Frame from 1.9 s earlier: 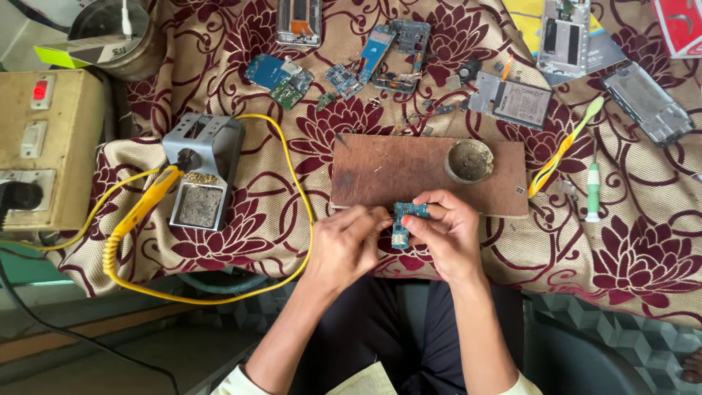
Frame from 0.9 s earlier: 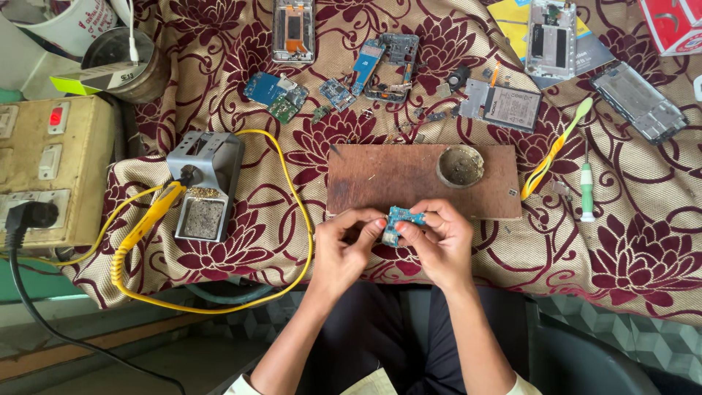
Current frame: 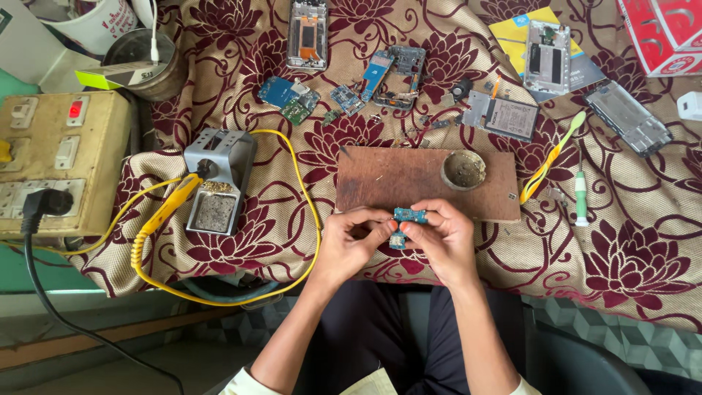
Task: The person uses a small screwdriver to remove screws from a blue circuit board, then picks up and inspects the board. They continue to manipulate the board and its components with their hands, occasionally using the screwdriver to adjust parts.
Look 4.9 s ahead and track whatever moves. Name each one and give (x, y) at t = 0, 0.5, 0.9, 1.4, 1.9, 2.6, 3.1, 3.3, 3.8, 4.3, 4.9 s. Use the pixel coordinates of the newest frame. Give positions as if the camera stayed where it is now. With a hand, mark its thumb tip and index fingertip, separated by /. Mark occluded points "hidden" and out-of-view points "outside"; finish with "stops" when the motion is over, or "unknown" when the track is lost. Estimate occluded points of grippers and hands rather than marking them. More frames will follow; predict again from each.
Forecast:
left hand: (391, 225)/(393, 219) (390, 225)/(389, 210) (389, 227)/(367, 188) (384, 226)/(366, 196) (386, 221)/(363, 206) (385, 224)/(365, 193) (382, 221)/(360, 211) (383, 220)/(365, 216) (395, 228)/(398, 214) stops
right hand: (407, 226)/(411, 208) (406, 226)/(414, 210) (408, 231)/(412, 209) (406, 232)/(408, 222) (408, 227)/(416, 211) (416, 222)/(412, 213) (413, 227)/(411, 218) (413, 224)/(412, 219) (428, 217)/(427, 210) (410, 239)/(405, 221) (407, 241)/(398, 225)

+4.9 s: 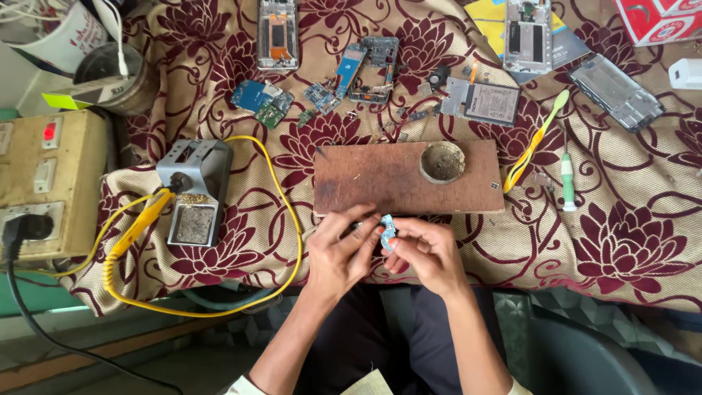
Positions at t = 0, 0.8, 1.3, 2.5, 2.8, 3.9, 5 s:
small blue circuit board: (386, 230) (368, 231) (370, 227) (380, 231) (384, 232) (396, 224) (388, 224)
left hand: (378, 229)/(377, 213) (376, 237)/(374, 229) (360, 215)/(360, 209) (377, 218)/(356, 214) (377, 220)/(360, 209) (395, 237)/(385, 219) (403, 231)/(396, 217)
right hand: (394, 242)/(384, 227) (392, 234)/(384, 223) (393, 280)/(388, 270) (397, 225)/(393, 213) (398, 227)/(395, 215) (405, 219)/(403, 215) (410, 214)/(410, 208)

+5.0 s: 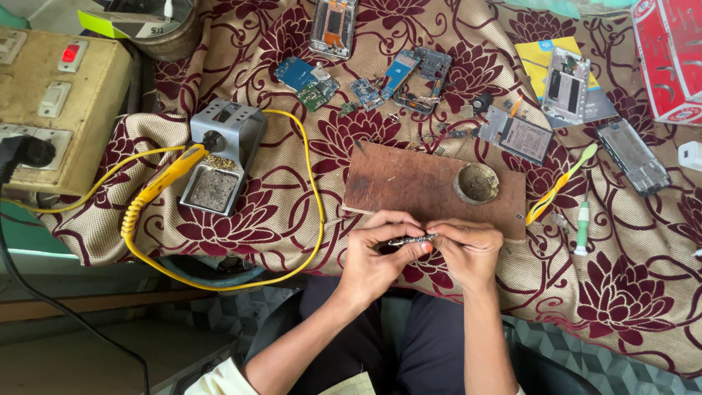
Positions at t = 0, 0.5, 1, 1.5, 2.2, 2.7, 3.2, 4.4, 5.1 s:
left hand: (429, 250)/(423, 234) (425, 252)/(419, 229) (424, 246)/(422, 227) (410, 237)/(409, 225) (400, 225)/(403, 220) (398, 222)/(394, 219) (390, 239)/(392, 245) (376, 243)/(388, 235) (379, 241)/(390, 234)
right hand: (429, 233)/(432, 227) (426, 237)/(429, 232) (431, 232)/(433, 225) (425, 235)/(427, 228) (414, 234)/(415, 225) (421, 230)/(422, 222) (417, 237)/(415, 229) (407, 244)/(408, 236) (408, 245)/(407, 237)

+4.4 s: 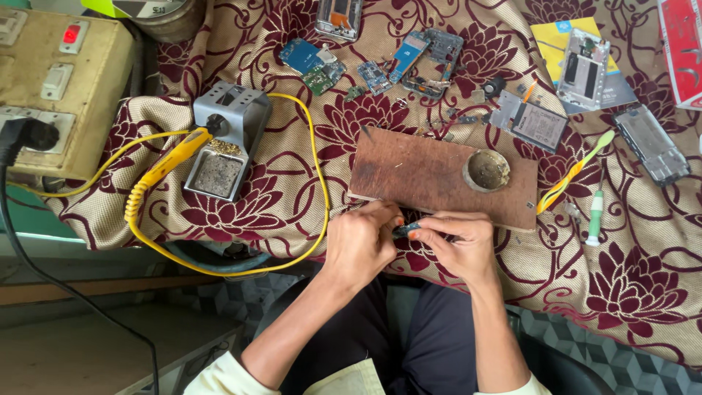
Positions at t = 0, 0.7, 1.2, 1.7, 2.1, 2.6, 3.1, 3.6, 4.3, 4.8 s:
small blue circuit board: (405, 229) (408, 228) (414, 219) (418, 218) (413, 223) (415, 214) (417, 213) (428, 216) (423, 221) (415, 243)
left hand: (382, 228)/(395, 220) (385, 226)/(396, 219) (387, 225)/(399, 216) (412, 229)/(405, 194) (401, 227)/(397, 203) (402, 230)/(401, 232) (410, 235)/(420, 215) (416, 226)/(394, 187) (404, 233)/(398, 187) (403, 224)/(396, 196)
right hand: (414, 230)/(415, 221) (414, 231)/(414, 222) (425, 221)/(424, 211) (431, 223)/(431, 213) (419, 228)/(419, 220) (418, 224)/(418, 216) (434, 217)/(434, 208) (438, 219)/(440, 211) (432, 224)/(435, 215) (427, 236)/(427, 228)

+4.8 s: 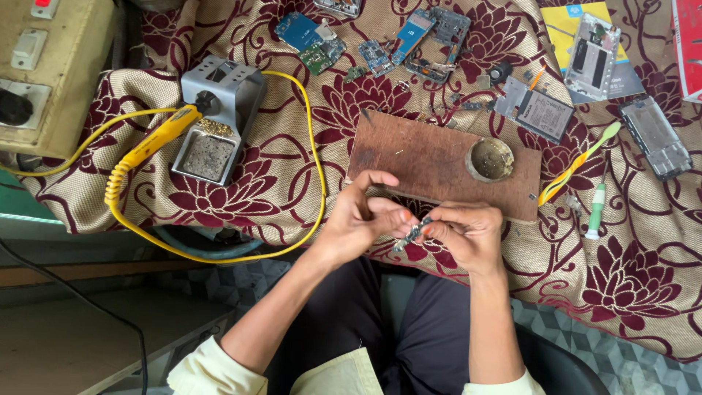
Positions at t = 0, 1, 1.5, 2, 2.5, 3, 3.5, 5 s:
small blue circuit board: (412, 234) (412, 234) (420, 218) (432, 227) (426, 211) (425, 221) (427, 208) (429, 207)
left hand: (401, 214)/(395, 184) (405, 221)/(373, 200) (400, 222)/(373, 232) (407, 229)/(375, 239) (409, 225)/(383, 250) (406, 213)/(369, 238) (405, 213)/(383, 215) (405, 220)/(384, 189)
right hand: (425, 227)/(426, 218) (426, 227)/(428, 218) (429, 221)/(428, 214) (464, 201)/(432, 209) (437, 233)/(435, 218) (433, 226)/(440, 219) (439, 225)/(442, 202) (438, 223)/(443, 184)

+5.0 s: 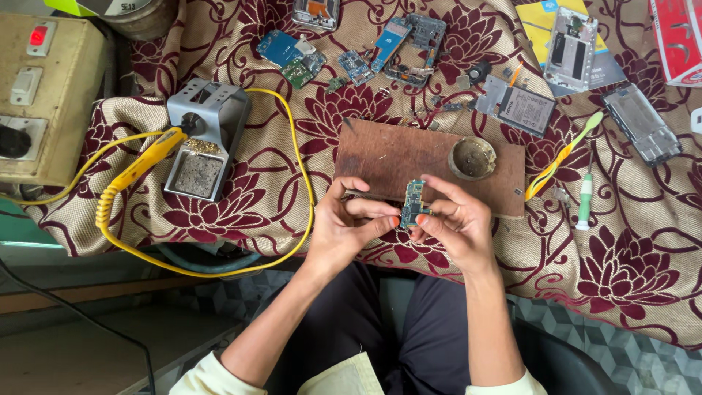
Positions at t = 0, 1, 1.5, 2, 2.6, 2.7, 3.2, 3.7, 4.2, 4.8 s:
small blue circuit board: (412, 204) (413, 209) (410, 210) (414, 216) (427, 232) (426, 231) (419, 214) (419, 213) (414, 217) (419, 220)
left hand: (389, 219)/(367, 190) (389, 219)/(361, 196) (387, 220)/(360, 190) (391, 227)/(356, 211) (399, 238)/(370, 233) (397, 236)/(378, 229) (392, 223)/(379, 188) (385, 223)/(380, 190) (391, 233)/(367, 201) (392, 239)/(371, 239)
right hand: (422, 219)/(425, 180) (424, 222)/(422, 214) (420, 224)/(419, 215) (416, 229)/(414, 223) (418, 233)/(417, 226) (420, 232)/(421, 227) (432, 220)/(421, 214) (418, 223)/(428, 176) (415, 227)/(417, 191) (423, 225)/(422, 194)

